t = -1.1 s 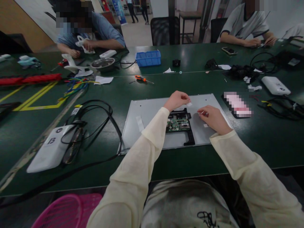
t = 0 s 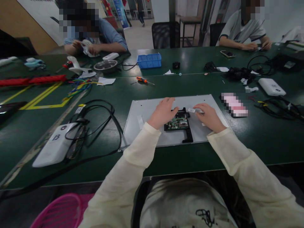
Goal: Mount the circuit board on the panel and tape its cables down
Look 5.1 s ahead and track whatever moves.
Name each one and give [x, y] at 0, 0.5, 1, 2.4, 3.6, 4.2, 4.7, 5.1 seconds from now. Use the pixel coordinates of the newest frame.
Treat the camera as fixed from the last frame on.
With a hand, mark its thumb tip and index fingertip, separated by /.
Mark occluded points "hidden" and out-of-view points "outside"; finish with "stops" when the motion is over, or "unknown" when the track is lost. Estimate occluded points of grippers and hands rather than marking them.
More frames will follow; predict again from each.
small white tape piece: [191, 110] [191, 109] hidden [182, 105] [176, 109] stops
left hand: [178, 108]/[176, 101] [175, 118]/[175, 111] stops
right hand: [197, 113]/[193, 109] [192, 111]/[188, 109] [195, 108]/[192, 108] [180, 105]/[179, 106] [179, 111]/[176, 112] [182, 108]/[177, 108] [199, 116]/[197, 111] [200, 112]/[198, 108]

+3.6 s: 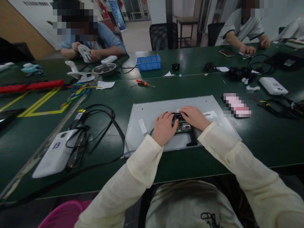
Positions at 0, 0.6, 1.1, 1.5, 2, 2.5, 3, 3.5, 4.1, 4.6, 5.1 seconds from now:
small white tape piece: hidden hidden [203, 116] [204, 116] [202, 117] [196, 122] [194, 125] stops
left hand: [177, 120]/[176, 115] [177, 120]/[176, 115] [178, 120]/[176, 114] [178, 120]/[177, 114] [178, 120]/[177, 115] [182, 123]/[184, 117] [189, 132]/[193, 126] [190, 132]/[193, 127] [187, 129]/[189, 121] [142, 123]/[142, 116] [138, 118]/[140, 116]
right hand: [182, 113]/[178, 114] [185, 110]/[180, 110] [202, 117]/[200, 112] [203, 114]/[201, 109] [204, 116]/[202, 115] [198, 122]/[196, 121] [195, 125]/[193, 125] [194, 125]/[193, 124] [194, 116]/[192, 116] stops

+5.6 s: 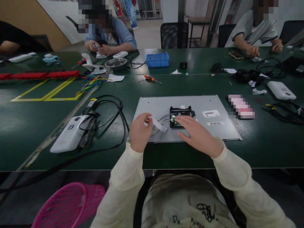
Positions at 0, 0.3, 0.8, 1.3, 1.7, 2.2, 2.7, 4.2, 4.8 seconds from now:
small white tape piece: [196, 121] [196, 121] [196, 121] [196, 121] [196, 121] [196, 121] [196, 121] [195, 120] [204, 113]
long white tape strip: [159, 125] [157, 125] [157, 125] [156, 126] [157, 126] [156, 125] [157, 126] [157, 123] [152, 116]
left hand: [151, 120]/[152, 116] [151, 123]/[151, 115] [160, 132]/[161, 123] [160, 132]/[160, 124] [160, 131]/[161, 125] [158, 132]/[159, 125] [159, 134]/[161, 124] [165, 133]/[166, 127] [152, 122]/[153, 123]
right hand: [178, 134]/[173, 120] [160, 149]/[157, 133] [165, 148]/[160, 134] [166, 148]/[160, 135] [167, 144]/[160, 136] [165, 146]/[158, 135] [165, 147]/[159, 135] [195, 120]/[194, 117] [206, 112]/[207, 113]

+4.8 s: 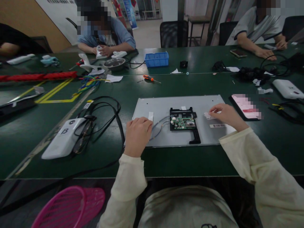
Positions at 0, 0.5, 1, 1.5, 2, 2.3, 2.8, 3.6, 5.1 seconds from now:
small white tape piece: [184, 108] [184, 108] [184, 108] [183, 107] [181, 103] [180, 103] [182, 104] stops
left hand: [151, 125]/[152, 126] [165, 120]/[166, 118] [186, 107]/[185, 103] [182, 106]/[185, 105] [178, 102]/[183, 100] [179, 98]/[181, 98] [183, 98]/[182, 99] [180, 117]/[180, 107] [179, 117]/[176, 106]
right hand: [209, 113]/[210, 114] [205, 112]/[201, 109] [199, 114]/[195, 110] [199, 114]/[194, 111] [200, 113]/[195, 109] [202, 112]/[198, 108] [208, 115]/[206, 111] [207, 112]/[205, 109] [189, 107]/[186, 107]

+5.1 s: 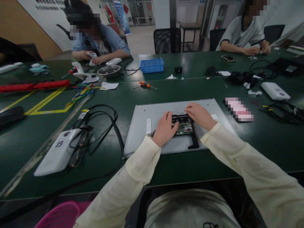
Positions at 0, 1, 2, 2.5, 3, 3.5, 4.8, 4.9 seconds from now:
small white tape piece: hidden hidden [203, 116] [202, 116] [203, 119] [196, 127] stops
left hand: [178, 123]/[174, 112] [177, 122]/[172, 110] [185, 127]/[187, 119] [188, 133]/[190, 124] stops
right hand: [187, 112]/[183, 112] [185, 115]/[183, 118] [206, 117]/[202, 113] [203, 116]/[203, 114] [202, 118]/[201, 118] [199, 134]/[195, 129] [196, 127]/[193, 123] [196, 126]/[193, 122]

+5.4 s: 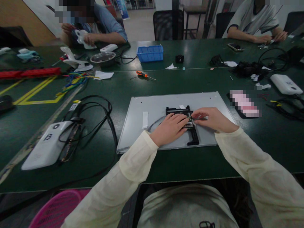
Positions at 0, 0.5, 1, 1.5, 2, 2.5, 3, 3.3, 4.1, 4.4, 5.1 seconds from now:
left hand: [186, 129]/[190, 121] [186, 129]/[191, 121] [187, 130]/[190, 121] [186, 130]/[191, 121] [186, 130]/[190, 121] [186, 130]/[191, 121] [186, 131]/[191, 121] [187, 131]/[190, 121] [187, 131]/[190, 121] [157, 107]/[158, 101] [145, 108]/[144, 108]
right hand: [196, 122]/[191, 118] [197, 126]/[194, 122] [198, 125]/[194, 123] [197, 127]/[193, 120] [196, 126]/[193, 121] [198, 123]/[196, 122] [197, 124]/[194, 122] [196, 125]/[194, 122] [197, 114]/[194, 114] [198, 113]/[193, 113] [193, 118]/[188, 117]

